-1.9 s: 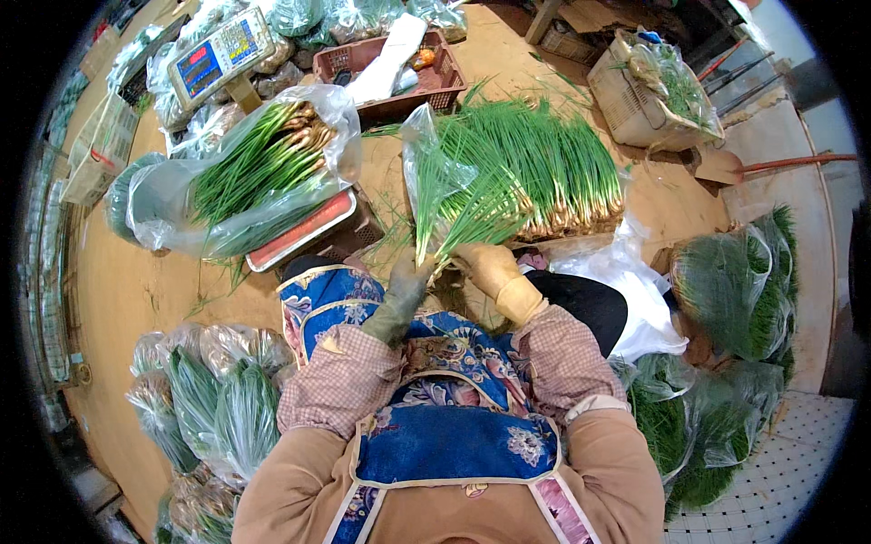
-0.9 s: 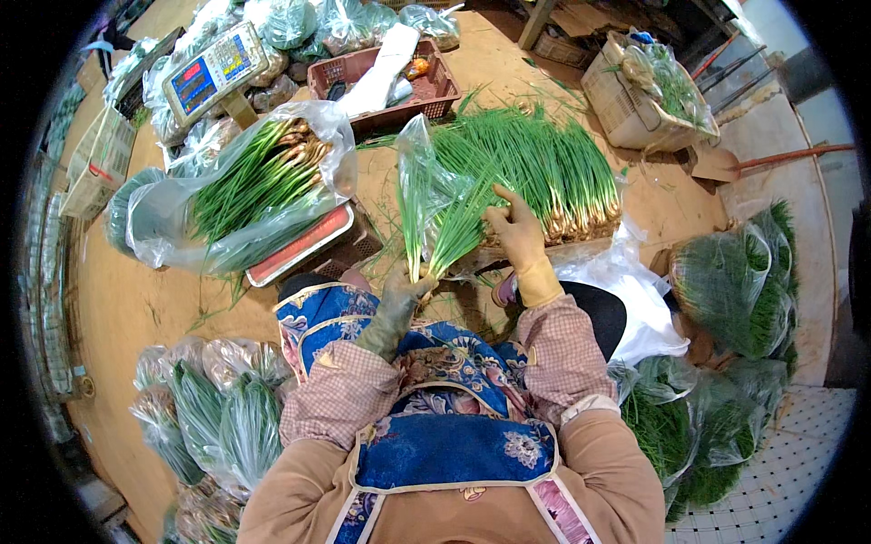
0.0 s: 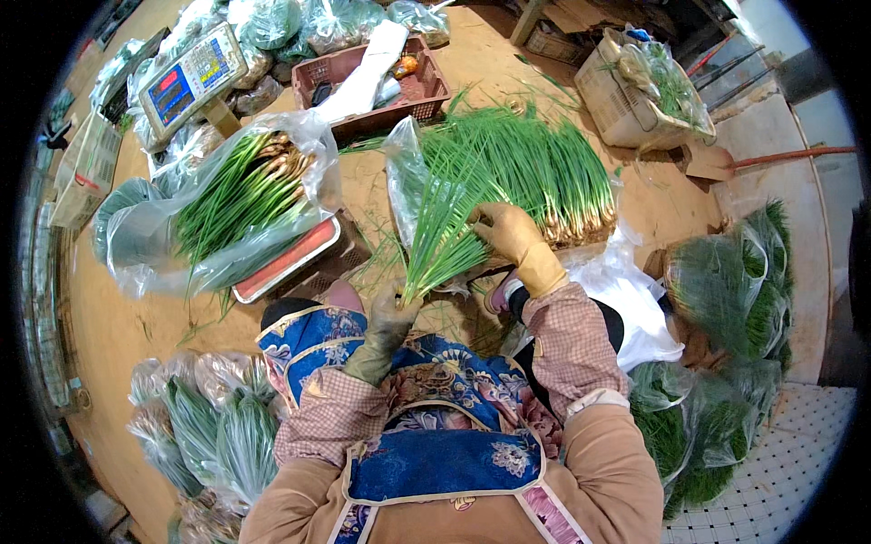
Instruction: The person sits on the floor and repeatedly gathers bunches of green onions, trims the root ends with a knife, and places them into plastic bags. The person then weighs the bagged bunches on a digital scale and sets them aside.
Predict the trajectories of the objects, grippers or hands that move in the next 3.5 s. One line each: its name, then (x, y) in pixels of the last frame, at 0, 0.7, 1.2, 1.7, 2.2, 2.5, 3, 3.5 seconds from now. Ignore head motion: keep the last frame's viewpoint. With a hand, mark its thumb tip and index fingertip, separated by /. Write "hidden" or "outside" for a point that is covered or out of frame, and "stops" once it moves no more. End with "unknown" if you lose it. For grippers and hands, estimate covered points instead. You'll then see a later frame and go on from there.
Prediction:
bunch of green onions: (435, 245) (407, 237) (408, 235) (420, 219) (423, 233) (419, 230) (419, 237) (429, 231)
left hand: (418, 299)/(415, 288) (421, 274)/(428, 269) (424, 276)/(430, 270) (440, 276)/(445, 266) (442, 299)/(445, 278) (436, 301)/(433, 279) (436, 308)/(437, 288) (442, 312)/(437, 288)
right hand: (478, 225)/(476, 213) (500, 234)/(518, 222) (503, 211)/(513, 211) (453, 282)/(461, 254) (448, 277)/(450, 257) (434, 325)/(435, 322) (438, 293)/(447, 288) (446, 304)/(453, 300)

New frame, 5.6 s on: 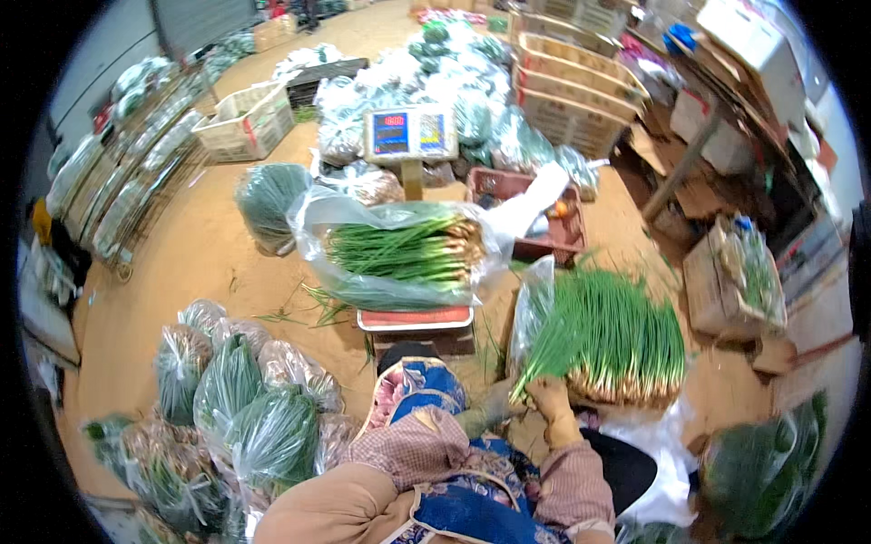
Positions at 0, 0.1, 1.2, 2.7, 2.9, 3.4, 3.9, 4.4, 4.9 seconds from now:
bunch of green onions: (551, 351) (551, 340) (541, 334) (546, 346) (546, 349) (544, 338) (556, 342) (575, 312) (387, 227)
left hand: (529, 408)/(526, 380) (532, 402)/(528, 379) (520, 393)/(517, 372) (522, 388)/(529, 376) (524, 386)/(532, 379) (517, 377)/(525, 377) (518, 379)/(530, 374) (538, 387)/(542, 363) (325, 251)/(321, 229)
right hand: (528, 383)/(529, 386) (529, 380)/(532, 385) (518, 369)/(526, 369) (571, 339)/(575, 343) (576, 338)/(584, 341) (594, 401)/(597, 400) (637, 329)/(639, 337) (544, 345)/(544, 340) (450, 254)/(436, 220)

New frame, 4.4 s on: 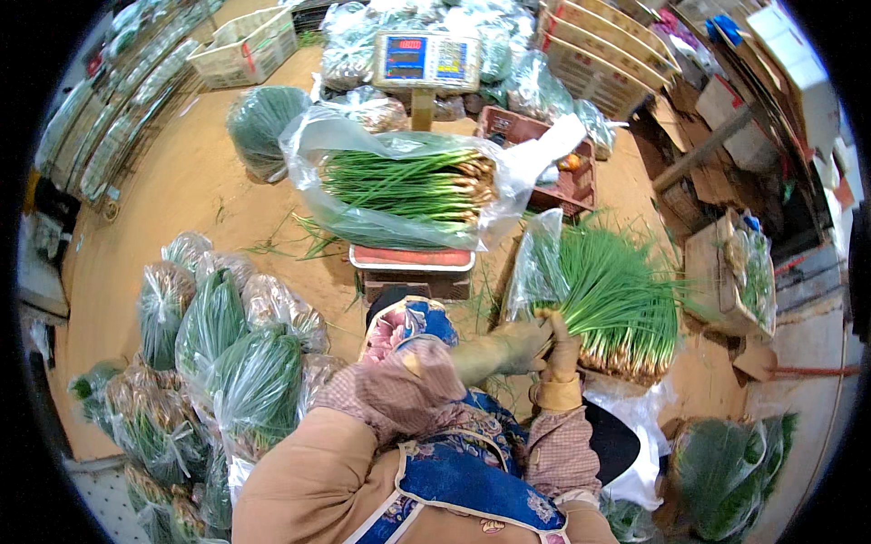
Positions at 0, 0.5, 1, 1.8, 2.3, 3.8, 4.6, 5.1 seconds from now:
bunch of green onions: (599, 288) (401, 160) (397, 161) hidden hidden hidden hidden hidden
bunch of green onions: hidden hidden hidden hidden (588, 308) (554, 297) (560, 298) (539, 299)
open clear plastic bag of green onions: (404, 184) (394, 192) (399, 183) (399, 196) (395, 202) stops
left hand: (542, 357)/(549, 332) (328, 180)/(325, 155) (307, 144)/(299, 126) (340, 174)/(329, 160) (543, 347)/(547, 341) (525, 341)/(527, 327) (531, 336)/(532, 321) (521, 323)/(527, 336)
right hand: (554, 314)/(554, 308) (465, 199)/(456, 160) (516, 183)/(521, 168) (563, 337)/(577, 332) (579, 331)/(575, 329) (564, 307)/(562, 311) (561, 313)/(562, 318) (550, 358)/(545, 364)

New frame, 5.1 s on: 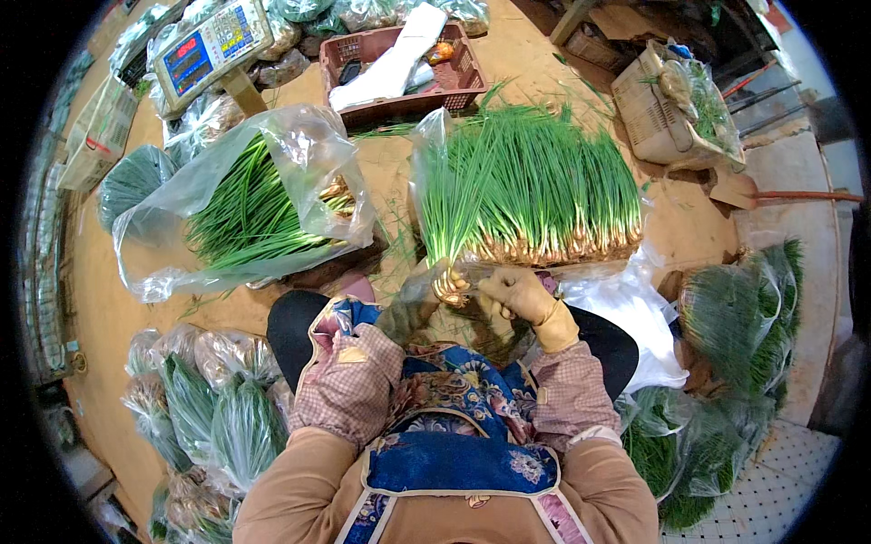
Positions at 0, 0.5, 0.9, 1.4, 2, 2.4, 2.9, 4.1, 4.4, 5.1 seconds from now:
bunch of green onions: (450, 224) (467, 230) (464, 221) (415, 224) (423, 231) (431, 221) (447, 214) (466, 223) (464, 227) (461, 205)
left hand: (441, 260)/(456, 270) (441, 265)/(457, 277) (439, 261)/(454, 269) (431, 256)/(439, 254) (443, 255)/(446, 261) (449, 258)/(450, 258) (453, 260)/(461, 265) (471, 302)/(467, 269) (467, 311)/(458, 276) (475, 290)/(462, 259)
right hand: (488, 290)/(486, 298) (494, 206)/(493, 204) (536, 195)/(532, 198) (508, 248)/(518, 240) (464, 278)/(466, 257) (501, 247)/(520, 237) (466, 259)/(476, 248) (497, 246)/(502, 225) (479, 248)/(483, 247) (502, 331)/(515, 273)

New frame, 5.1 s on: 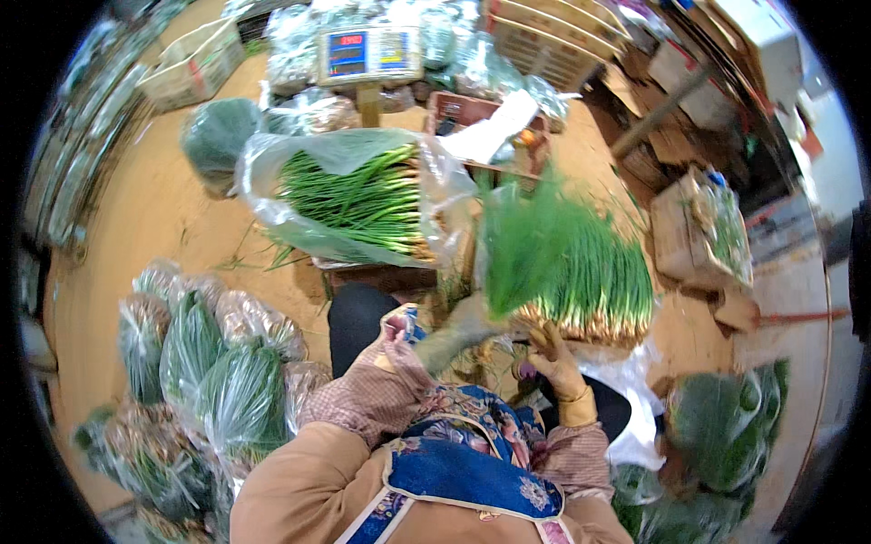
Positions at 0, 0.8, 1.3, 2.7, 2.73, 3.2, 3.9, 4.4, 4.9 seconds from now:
bunch of green onions: (521, 256) (345, 224) (351, 228) hidden hidden hidden hidden hidden hidden
bunch of green onions: hidden hidden hidden (500, 262) (491, 262) (488, 268) (501, 262) (488, 266) (484, 272)
open clear plastic bag of green onions: (357, 194) (345, 196) (357, 202) (336, 207) stops
left hand: (516, 322)/(508, 299) (260, 171)/(238, 158) (294, 180)/(294, 189) (500, 309)/(503, 314) (495, 308)/(499, 313) (487, 293)/(495, 304) (491, 298)/(502, 307) (482, 298)/(497, 311) (484, 319)/(483, 331)
right hand: (531, 358)/(546, 320) (399, 234)/(381, 201) (391, 254)/(377, 207) (500, 318)/(503, 307) (496, 319)/(498, 308) (508, 298)/(518, 294) (521, 292)/(513, 294) (496, 291)/(493, 296) (488, 303)/(502, 292)

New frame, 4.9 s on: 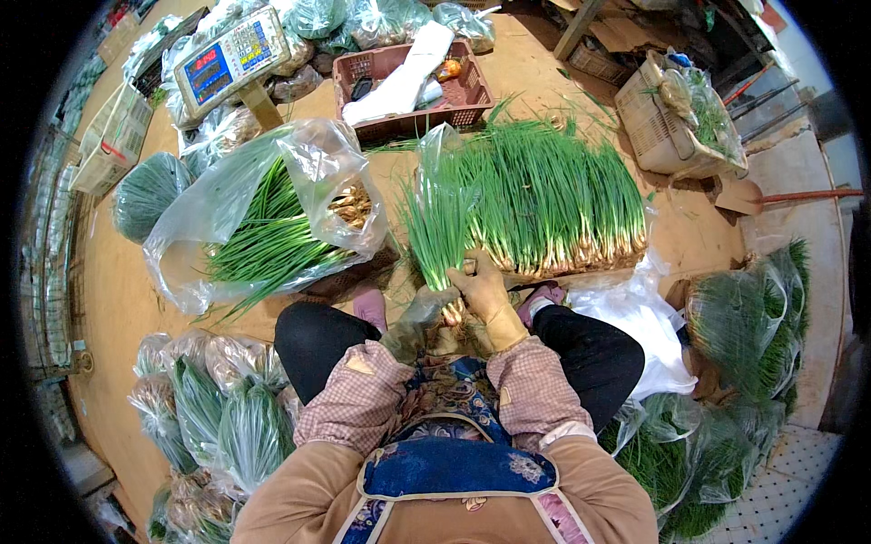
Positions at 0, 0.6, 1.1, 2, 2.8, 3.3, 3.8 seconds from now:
bunch of green onions: (438, 238) (438, 243) (433, 242) (442, 246) (442, 244) (439, 243) (415, 243)
left hand: (453, 290)/(457, 302) (452, 285)/(459, 294) (452, 290)/(453, 300) (464, 290)/(463, 300) (462, 291)/(459, 293) (445, 287)/(460, 290) (433, 278)/(437, 277)
right hand: (450, 272)/(466, 253) (482, 259)/(490, 249) (503, 242)/(501, 236) (457, 283)/(462, 265) (455, 263)/(461, 264) (464, 283)/(468, 288) (449, 304)/(451, 305)

